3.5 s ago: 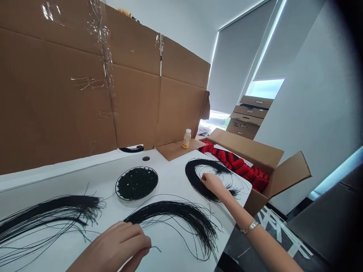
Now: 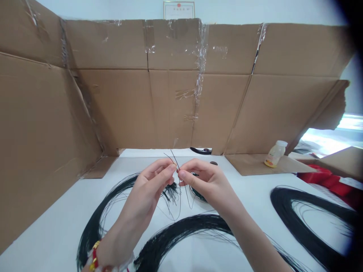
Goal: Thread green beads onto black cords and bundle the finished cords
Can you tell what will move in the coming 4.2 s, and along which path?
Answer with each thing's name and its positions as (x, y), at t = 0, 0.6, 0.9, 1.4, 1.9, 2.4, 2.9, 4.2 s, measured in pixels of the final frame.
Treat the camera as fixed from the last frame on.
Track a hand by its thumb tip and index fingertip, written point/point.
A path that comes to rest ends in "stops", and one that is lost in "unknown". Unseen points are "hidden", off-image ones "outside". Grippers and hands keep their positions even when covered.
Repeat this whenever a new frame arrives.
thin black cord: (177, 172) (182, 178) (184, 183) (182, 182) (181, 171) (184, 174) (186, 176) (186, 167)
thin black cord: (181, 174) (185, 180) (188, 185) (184, 184) (182, 171) (185, 173) (187, 174) (188, 167)
left hand: (177, 165)/(173, 174) (180, 174)/(180, 171) (182, 185)/(183, 183) (179, 175)/(179, 182) (180, 168)/(177, 177) (179, 168)/(178, 179) (185, 173)/(182, 178) (189, 176)/(185, 177)
right hand: (176, 177)/(178, 178) (185, 183)/(189, 193) (193, 191)/(194, 194) (183, 185)/(190, 191) (181, 174)/(185, 181) (185, 175)/(194, 183) (186, 179)/(195, 183) (194, 173)/(197, 178)

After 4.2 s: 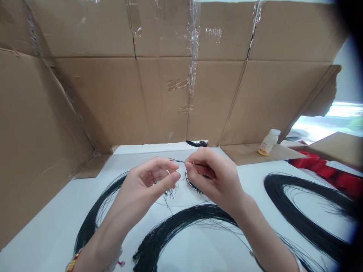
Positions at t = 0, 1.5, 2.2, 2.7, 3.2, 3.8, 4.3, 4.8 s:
thin black cord: (179, 161) (181, 173) (181, 174) hidden hidden (331, 169) outside outside
thin black cord: (181, 161) (182, 172) (182, 174) hidden hidden (331, 167) outside outside
left hand: (182, 170)/(179, 171) (175, 174)/(176, 182) (176, 176)/(179, 184) (146, 158)/(148, 163) (183, 181)/(179, 183) outside/(275, 223) (265, 226)/(262, 211) (254, 225)/(264, 209)
right hand: (187, 167)/(191, 172) (184, 173)/(187, 179) (183, 174)/(189, 182) unknown

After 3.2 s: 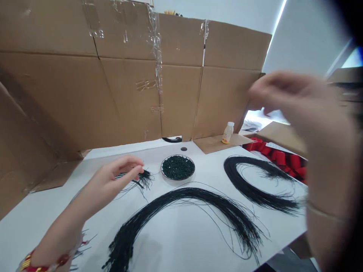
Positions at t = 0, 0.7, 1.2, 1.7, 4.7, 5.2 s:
thin black cord: hidden (236, 144) (260, 134) (290, 120) hidden hidden
thin black cord: hidden (236, 143) (260, 132) (292, 117) hidden hidden
left hand: (143, 168)/(143, 171) (232, 229)/(226, 193) (221, 197)/(220, 186) (210, 197)/(217, 183) (179, 172)/(177, 168) (188, 216)/(192, 218)
right hand: (245, 96)/(238, 101) (235, 141)/(237, 147) unknown

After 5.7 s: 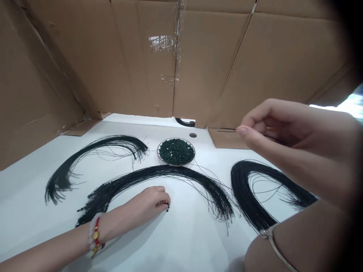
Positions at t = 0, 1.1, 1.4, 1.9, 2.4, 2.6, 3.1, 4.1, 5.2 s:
thin black cord: (228, 131) (133, 135) (131, 137) (130, 141) (131, 141) (131, 142) (128, 141) (135, 142) (131, 145)
thin black cord: (228, 128) (133, 134) (131, 136) (131, 139) (132, 139) (132, 141) (127, 146) (134, 148) (131, 153)
small green bead: (167, 204) (128, 133) (125, 133) (123, 134) (124, 134) (127, 136) (125, 134) (123, 136) (137, 148)
left hand: (163, 204)/(166, 214) (127, 131)/(134, 134) (125, 130)/(131, 138) (123, 130)/(131, 136) (122, 130)/(132, 134) (125, 133)/(134, 135) (124, 132)/(133, 135) (121, 132)/(133, 134) (132, 144)/(123, 141)
right hand: (241, 137)/(247, 143) (138, 141)/(140, 149) (137, 147)/(133, 152) (136, 150)/(133, 153) (136, 150)/(134, 157) (137, 147)/(137, 154) (133, 146)/(131, 155) (139, 147)/(142, 154) (141, 157)/(141, 160)

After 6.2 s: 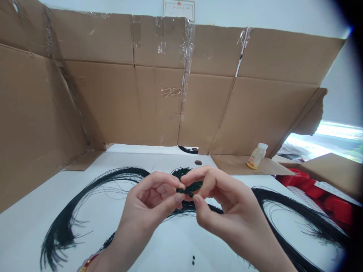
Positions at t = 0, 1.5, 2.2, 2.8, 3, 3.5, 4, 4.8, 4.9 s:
thin black cord: (187, 193) (184, 200) (186, 197) (186, 194) (186, 194) (185, 194) (185, 194) (205, 186) (213, 174)
thin black cord: (188, 199) (184, 194) (186, 194) (186, 193) (186, 193) (185, 193) (185, 192) (205, 185) (213, 174)
small green bead: (191, 194) hidden hidden hidden hidden hidden hidden (221, 186) (234, 177)
small green bead: (179, 190) (173, 191) (177, 189) (179, 188) (179, 190) (184, 193) (199, 191) (225, 186) (237, 178)
left hand: (185, 195)/(178, 190) (176, 189)/(172, 190) (178, 188)/(179, 187) (179, 188)/(178, 185) (180, 188)/(176, 182) (180, 191)/(177, 182) (181, 191)/(180, 185) (190, 211)/(189, 193) (193, 236)/(192, 226)
right hand: (192, 201)/(207, 209) (190, 193)/(199, 207) (189, 201)/(205, 213) (190, 200)/(202, 211) (190, 200)/(203, 212) (193, 197)/(197, 207) (188, 193)/(189, 190) (210, 188)/(215, 196) (221, 177)/(225, 185)

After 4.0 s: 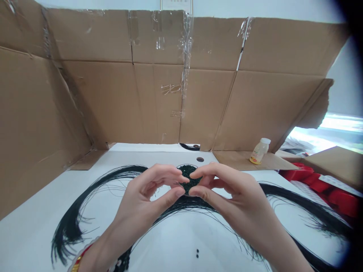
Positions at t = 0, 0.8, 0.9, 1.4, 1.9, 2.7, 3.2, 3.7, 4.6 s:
thin black cord: (187, 189) (207, 181) (215, 169) (227, 157) (208, 170) (194, 183) (194, 185) (193, 185) (190, 184)
thin black cord: (187, 187) (207, 179) (215, 168) (228, 156) (208, 168) (194, 185) (195, 187) (194, 188) (191, 188)
small green bead: hidden (224, 180) (236, 171) (245, 160) hidden hidden hidden hidden (219, 199)
small green bead: (201, 185) (228, 180) (240, 172) (249, 162) hidden hidden hidden hidden (221, 202)
small green bead: (197, 251) (197, 251) (197, 251) (194, 216) (191, 175) (185, 178) stops
left hand: (183, 186)/(182, 181) (193, 206)/(191, 188) (196, 230)/(195, 220) (199, 245)/(200, 262) (195, 175)/(193, 181) (187, 176)/(188, 178) stops
right hand: (190, 188)/(191, 185) (212, 182)/(218, 190) (223, 172)/(228, 179) (234, 160)/(239, 167) (209, 169)/(214, 174) (195, 186)/(209, 193) (195, 186)/(209, 194) (196, 186)/(208, 196) (194, 188)/(202, 197)

